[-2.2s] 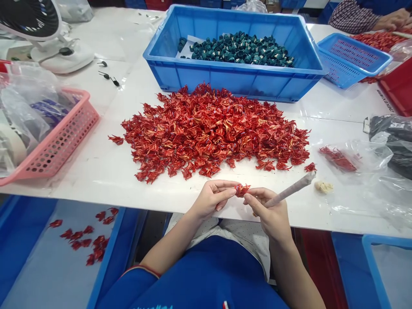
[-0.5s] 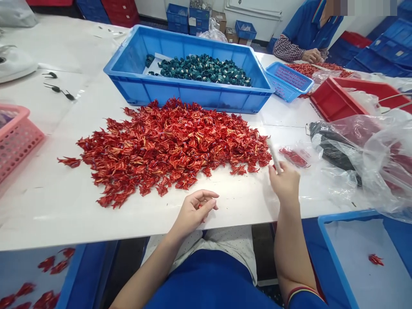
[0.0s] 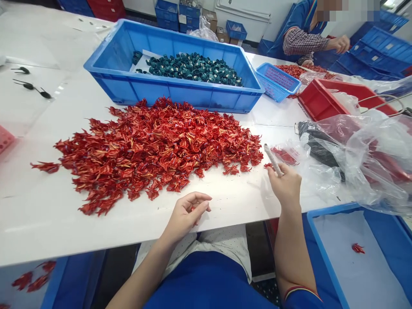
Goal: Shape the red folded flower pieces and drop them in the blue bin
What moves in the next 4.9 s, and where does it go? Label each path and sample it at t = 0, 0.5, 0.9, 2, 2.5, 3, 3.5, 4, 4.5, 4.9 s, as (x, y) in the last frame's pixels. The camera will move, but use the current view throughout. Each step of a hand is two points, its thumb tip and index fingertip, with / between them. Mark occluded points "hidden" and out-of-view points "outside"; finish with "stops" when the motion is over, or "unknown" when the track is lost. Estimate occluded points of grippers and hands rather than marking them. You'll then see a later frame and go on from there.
white-handled brush: (274, 161) (291, 150) (278, 145) (261, 163) (251, 181) (239, 195) (253, 200) (266, 211) (249, 238) (250, 242)
red folded flower piece: (267, 166) (267, 166) (267, 166) (269, 166) (224, 190) (212, 197) (213, 199) (213, 198) stops
red folded flower piece: hidden hidden hidden hidden hidden (185, 209) (189, 212) (189, 212) (192, 214) (194, 214)
small clear bag of red pieces: (285, 156) (282, 154) (279, 152) (276, 159) stops
left hand: (212, 202)/(210, 201) (212, 202)/(209, 201) (210, 202)/(209, 201) (212, 202)/(210, 201) (211, 202)/(211, 204) (205, 201)/(203, 207) (206, 204)/(206, 210) (206, 203)/(205, 209) (207, 203)/(208, 208) (207, 204)/(210, 207)
right hand: (269, 168)/(268, 167) (286, 159)/(298, 150) (282, 155)/(288, 146) (264, 169)/(264, 164) (227, 190)/(217, 185) (211, 201)/(203, 189) (211, 204)/(215, 204) (241, 196)/(228, 194) (222, 210)/(216, 212) (221, 212)/(217, 218)

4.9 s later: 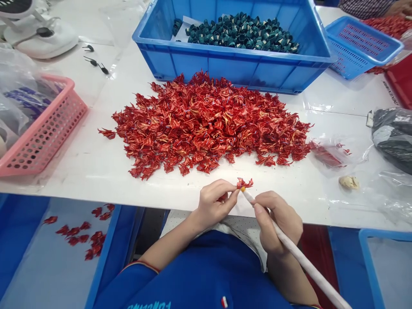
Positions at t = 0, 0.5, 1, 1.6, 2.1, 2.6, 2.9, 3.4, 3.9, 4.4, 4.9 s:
white-handled brush: (290, 245) (303, 252) (295, 248) (288, 250) (287, 253) (289, 251) (286, 251) (295, 250) (295, 253) (294, 240) (356, 219)
red folded flower piece: (244, 184) (245, 186) (241, 184) (242, 185) (239, 187) (237, 186) (235, 186) (234, 183) (242, 187) (243, 190) (353, 162)
red folded flower piece: (223, 197) (221, 194) (218, 192) (219, 193) (217, 195) (214, 193) (215, 194) (217, 196) stops
left hand: (238, 190)/(240, 194) (239, 189)/(238, 194) (240, 186)/(235, 195) (238, 190)/(237, 196) (235, 190)/(234, 196) (236, 187)/(231, 194) (234, 186)/(229, 192) (231, 184)/(226, 192) (236, 190)/(238, 194) (236, 190)/(238, 194) (235, 190)/(237, 188)
right hand: (255, 203)/(250, 208) (264, 214)/(257, 219) (258, 205)/(259, 207) (248, 200)/(254, 192) (247, 202)/(251, 193) (250, 203)/(254, 196) (245, 203)/(247, 200) (250, 204)/(254, 203) (257, 208)/(260, 205) (284, 200)/(265, 192) (335, 165)/(354, 179)

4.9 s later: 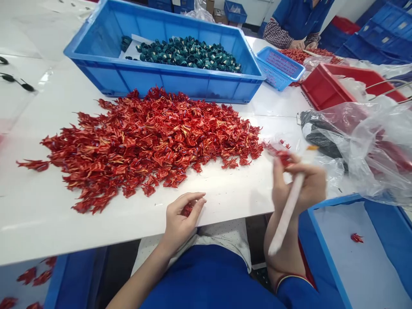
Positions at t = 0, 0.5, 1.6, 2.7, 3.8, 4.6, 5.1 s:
white-handled brush: (292, 200) (258, 173) (233, 225) (235, 219) (291, 174) (236, 191) (230, 215)
red folded flower piece: hidden (250, 157) (210, 201) (209, 201) (270, 151) hidden hidden
red folded flower piece: hidden hidden (226, 174) (226, 174) (226, 174) (227, 175) (212, 199)
left hand: (202, 199)/(205, 197) (199, 198)/(204, 194) (207, 203)/(206, 205) (208, 206)/(210, 213) (209, 205)/(210, 204) (208, 203)/(209, 202) (206, 198)/(209, 201)
right hand: (273, 160)/(285, 169) (248, 155)/(251, 159) (213, 208)/(230, 203) (214, 194)/(229, 193) (270, 159)/(288, 168) (225, 178)/(238, 182) (216, 203)/(227, 212)

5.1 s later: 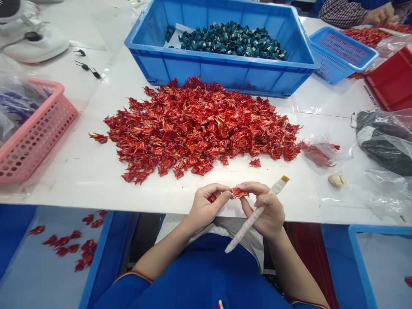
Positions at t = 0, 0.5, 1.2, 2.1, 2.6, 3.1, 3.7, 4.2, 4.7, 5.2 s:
white-handled brush: (257, 214) (255, 216) (254, 220) (260, 222) (300, 242) (304, 245) (265, 230) (252, 232) (257, 232) (268, 219)
red folded flower piece: (239, 193) (237, 198) (236, 201) (236, 197) (235, 195) (237, 194) (232, 188) (232, 190) (237, 193) (229, 189)
left hand: (234, 191)/(234, 194) (239, 202)/(232, 202) (239, 201)/(230, 206) (236, 198)/(229, 205) (234, 192)/(228, 203) (232, 196)/(235, 200) (232, 189)/(226, 192) (228, 192)/(228, 195) (229, 196)/(233, 198) (230, 193)/(224, 199)
right hand: (242, 198)/(254, 210) (241, 203)/(249, 219) (240, 207)/(244, 224) (245, 202)/(256, 214) (274, 213)/(264, 205) (272, 208)/(266, 208) (233, 193)/(239, 195) (233, 196)/(232, 194) (234, 200)/(249, 206) (250, 181)/(266, 190)

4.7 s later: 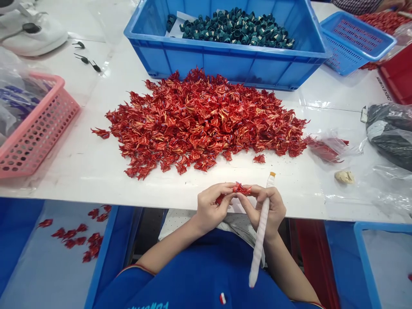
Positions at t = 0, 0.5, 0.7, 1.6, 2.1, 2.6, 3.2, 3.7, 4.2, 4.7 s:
white-handled brush: (261, 228) (273, 215) (272, 175) (269, 225) (268, 236) (264, 237) (268, 242) (269, 236) (284, 223) (266, 226)
red folded flower piece: (241, 189) (233, 185) (229, 185) hidden hidden hidden hidden hidden hidden hidden
red folded flower piece: (259, 158) (259, 158) (259, 158) (239, 184) (238, 185) (239, 187) (242, 191) (237, 187) (237, 188) (237, 191)
red folded flower piece: (220, 199) (216, 197) (214, 195) (215, 194) (214, 193) (216, 195) (217, 200) (216, 198) stops
left hand: (233, 192)/(237, 194) (234, 189)/(227, 195) (230, 187)/(219, 190) (238, 188)/(234, 194) (235, 186)/(230, 195) (235, 190)/(231, 195) (235, 194)/(235, 197) stops
right hand: (238, 196)/(254, 202) (254, 177)/(271, 186) (259, 163)/(272, 167) (244, 188)/(248, 184) (240, 191)/(240, 187) (237, 195)/(240, 189) (236, 199)/(249, 200) (239, 194)/(255, 203) (243, 190)/(259, 192) (238, 198)/(255, 202)

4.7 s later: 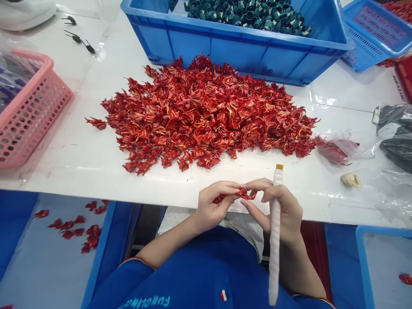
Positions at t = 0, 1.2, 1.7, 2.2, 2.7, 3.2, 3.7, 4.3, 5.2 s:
white-handled brush: (275, 232) (284, 196) (281, 163) (277, 203) (275, 214) (269, 240) (261, 246) (275, 246) (295, 247)
red folded flower piece: (245, 193) (242, 189) (222, 179) hidden hidden hidden hidden hidden hidden
red folded flower piece: hidden hidden (276, 151) (254, 178) (246, 187) (245, 185) (246, 193) (250, 199) (244, 185)
red folded flower piece: (219, 198) (220, 196) (219, 197) (220, 189) (222, 190) (221, 192) (221, 202) (224, 194) (220, 194)
left hand: (238, 194)/(240, 196) (239, 192)/(235, 194) (227, 183)/(231, 174) (239, 186)/(239, 186) (243, 188)/(236, 193) (241, 188)/(237, 193) (240, 194)/(240, 197) (240, 199)/(246, 202) (239, 187)/(236, 194)
right hand: (244, 199)/(264, 206) (267, 167)/(285, 173) (272, 150)/(284, 154) (260, 180)/(274, 193) (252, 191)/(262, 207) (243, 192)/(248, 190) (243, 199)/(247, 198) (244, 204)/(260, 216) (259, 203)/(264, 208)

